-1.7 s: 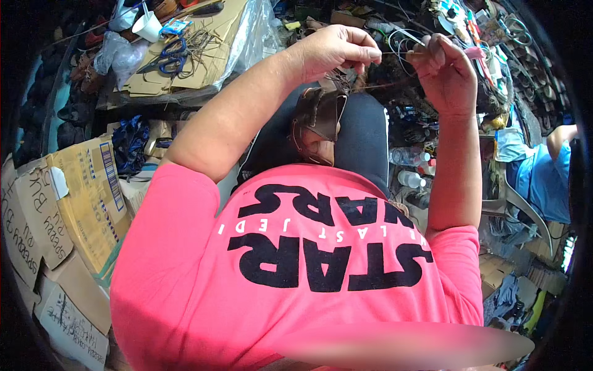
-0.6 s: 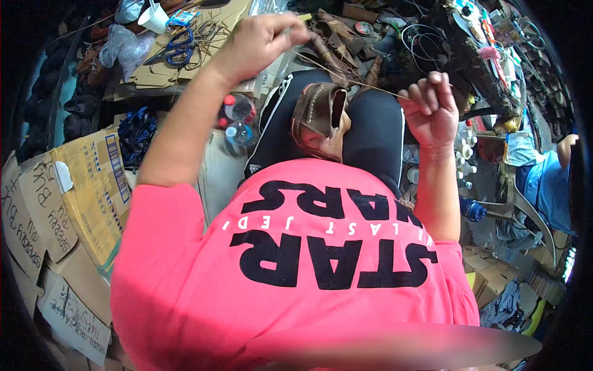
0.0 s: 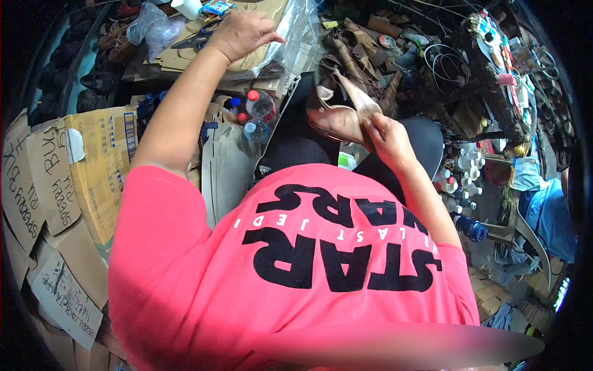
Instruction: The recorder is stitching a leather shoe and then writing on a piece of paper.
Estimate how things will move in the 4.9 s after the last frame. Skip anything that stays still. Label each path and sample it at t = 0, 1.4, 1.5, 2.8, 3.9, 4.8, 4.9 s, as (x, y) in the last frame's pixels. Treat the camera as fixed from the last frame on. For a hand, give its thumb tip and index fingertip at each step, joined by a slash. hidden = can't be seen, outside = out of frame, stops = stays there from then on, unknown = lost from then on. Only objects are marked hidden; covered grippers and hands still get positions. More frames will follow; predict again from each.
brown leather shoe upper with stitched toe: (343, 109) (366, 130) stops
blue-handled scissors: (202, 35) (212, 39) (213, 37) (424, 154) (407, 150) (431, 144) (428, 144)
short tan stitching thread: (310, 58) (318, 117) (318, 117) hidden (378, 117) hidden hidden
left hand: (279, 40)/(264, 32) (191, 45)/(195, 31) (190, 44)/(195, 30) (387, 126)/(417, 102) (390, 112)/(384, 104) outside outside
right hand: (366, 124)/(373, 129) (448, 106)/(439, 102) (448, 107)/(440, 103) (419, 172)/(416, 155) (392, 179)/(413, 146) (419, 167)/(435, 154) (419, 166)/(433, 153)

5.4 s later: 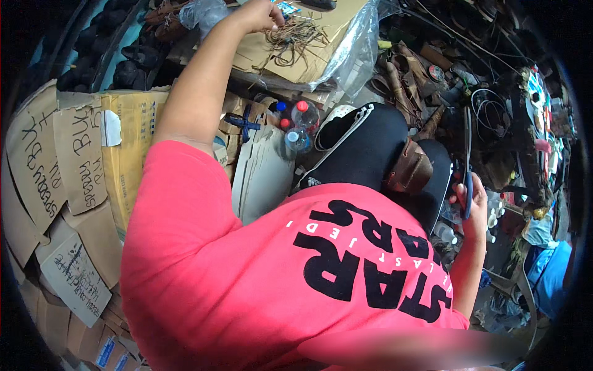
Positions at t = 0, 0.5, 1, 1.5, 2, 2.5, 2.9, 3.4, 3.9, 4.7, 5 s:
brown leather shoe upper with stitched toe: (410, 168) (410, 168) (410, 168) (410, 168) hidden hidden hidden (407, 164) (415, 174) (439, 216) (439, 216)
blue-handled scissors: (467, 172) (451, 135) (459, 145) (456, 143) (361, 82) (266, 54) stops
small golden cracker: hidden hidden hidden (293, 26) (203, 289) hidden hidden hidden hidden hidden hidden
small golden cracker: hidden hidden hidden hidden hidden hidden (277, 16) (365, 151) outside hidden hidden
left hand: (270, 28)/(276, 20) (264, 17)/(263, 14) (276, 23)/(276, 15) (283, 34)/(280, 27) (165, 268)/(217, 280) (267, 22)/(265, 17) (275, 22)/(273, 17) (328, 133)/(329, 116) outside (426, 189)/(446, 168) (429, 188)/(444, 167)
right hand: (456, 185)/(456, 175) (442, 154)/(437, 138) (451, 162)/(447, 154) (446, 159)/(443, 151) (372, 109)/(373, 98) (276, 58)/(287, 48) (302, 77)/(300, 62) (417, 138)/(423, 134) (422, 169)/(428, 167) (472, 222)/(459, 201) (438, 212)/(445, 191)

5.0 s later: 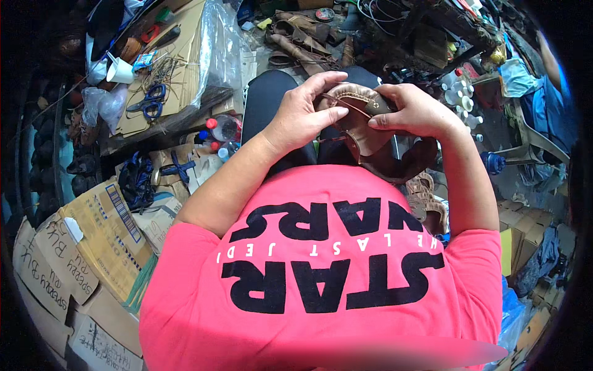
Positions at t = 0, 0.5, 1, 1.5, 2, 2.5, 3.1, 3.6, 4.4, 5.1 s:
brown leather shoe upper with stitched toe: (378, 128) (426, 122) (481, 199) (426, 231) (442, 224) (444, 232) (432, 215) stops
brown leather shoe upper with loose toe flap: hidden hidden (310, 104) (310, 104) (310, 104) (310, 104) (310, 104) (324, 98) (321, 107) (325, 84)
long tan stitching thread with needles: hidden hidden hidden hidden hidden hidden hidden hidden (332, 90) (375, 56)
left hand: (344, 109)/(345, 80) (333, 105)/(338, 71) (259, 89)/(253, 83) (260, 88)/(254, 80) (267, 92)/(261, 82) (280, 91)/(274, 81) (317, 69)/(309, 63) (325, 99)/(319, 91) (328, 106)/(320, 111) (258, 98)/(302, 80)
right hand: (375, 126)/(373, 101) (432, 113)/(436, 92) (496, 201)/(495, 188) (417, 241)/(426, 228) (428, 234)/(432, 231) (427, 243)/(424, 242) (445, 158)/(446, 150) (409, 123)/(411, 103) (411, 120)/(413, 104) (419, 51)/(413, 36)

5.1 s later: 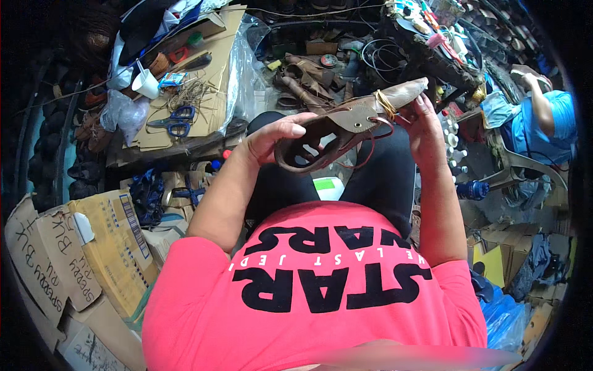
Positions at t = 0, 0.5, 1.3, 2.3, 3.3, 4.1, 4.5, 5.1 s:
brown leather shoe upper with loose toe flap: (350, 125) (327, 127) (320, 125) (309, 131) (353, 138) (344, 110) (361, 140) (368, 161)
long tan stitching thread with needles: (386, 105) (347, 106) (371, 95) (359, 143) (400, 169) (377, 164) (365, 162) hidden
left hand: (300, 131)/(327, 120) (310, 146)/(317, 109) (304, 121)/(311, 117) (278, 135)/(285, 118) (329, 152)/(325, 141) (362, 133)/(363, 104) (351, 151)/(346, 146) (292, 102)/(279, 103)
right hand: (417, 100)/(413, 87) (361, 118)/(358, 102) (391, 75)/(395, 75) (431, 172)/(434, 153) (467, 209)/(467, 215) (358, 109)/(354, 92) (390, 127)/(386, 117) (411, 152)/(405, 140)

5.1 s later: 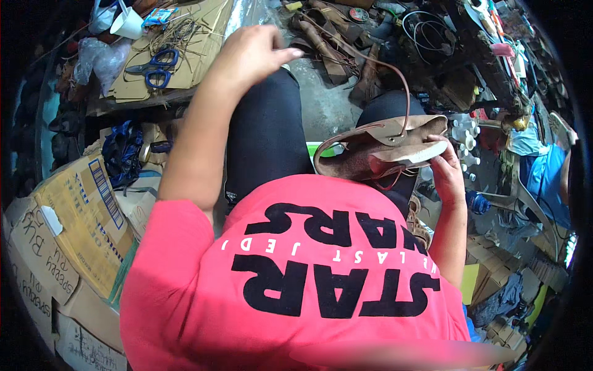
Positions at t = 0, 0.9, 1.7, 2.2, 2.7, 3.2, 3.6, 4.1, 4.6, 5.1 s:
brown leather shoe upper with loose toe flap: (382, 148) (401, 141) (385, 130) (392, 121) (368, 112) (366, 114) (356, 130) (365, 110) (357, 149) (357, 149)
long tan stitching thread with needles: hidden hidden (395, 145) (395, 145) (376, 137) (381, 134) (382, 120) (386, 166) (347, 119) (339, 120)
left hand: (304, 58)/(286, 56) (434, 180)/(419, 179) (392, 114)/(384, 105) (359, 163)/(395, 122) (355, 168)/(364, 112) (360, 170)/(359, 108) (371, 133)/(377, 124) (355, 191)/(347, 172) (119, 209)/(95, 149) (85, 110)/(113, 77)
right hand: (432, 154)/(429, 137) (428, 176)/(431, 153) (407, 138)/(403, 138) (402, 134)/(398, 132) (380, 121)/(385, 119) (377, 116)/(378, 108) (381, 144)/(388, 133) (404, 192)/(409, 189) (469, 163)/(464, 159) (514, 205)/(512, 198)

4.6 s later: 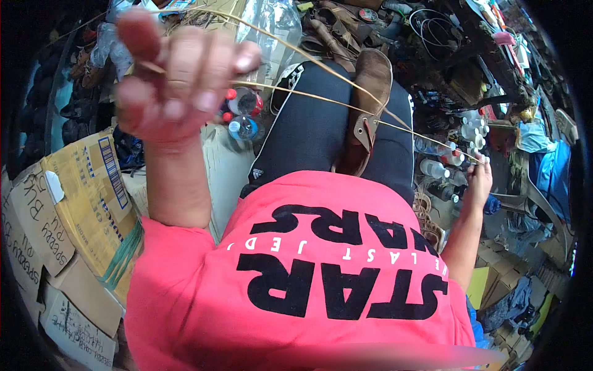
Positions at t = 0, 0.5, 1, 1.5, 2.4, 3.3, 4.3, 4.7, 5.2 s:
brown leather shoe upper with loose toe flap: (367, 109) (367, 109) (367, 109) (367, 109) (367, 109) (367, 109) (365, 122) stops
long tan stitching thread with needles: (357, 97) (349, 100) (417, 157) (464, 128) (418, 151) (324, 116) (361, 108) (361, 110) (380, 124)
left hand: (128, 113)/(134, 31) (108, 65)/(137, 42) (518, 197)/(533, 113) (400, 98)/(385, 114) (421, 133)/(416, 121) (268, 112)/(273, 102) (345, 108)/(345, 105) (342, 111)/(349, 103) (372, 101)/(380, 86)
right hand: (480, 158)/(474, 154) (525, 202)/(523, 196) (548, 176)/(534, 144) (544, 205)/(542, 195) (427, 141)/(430, 126) (421, 112)/(421, 97) (381, 114)/(391, 111) (375, 111)/(383, 105) (401, 112)/(399, 106)

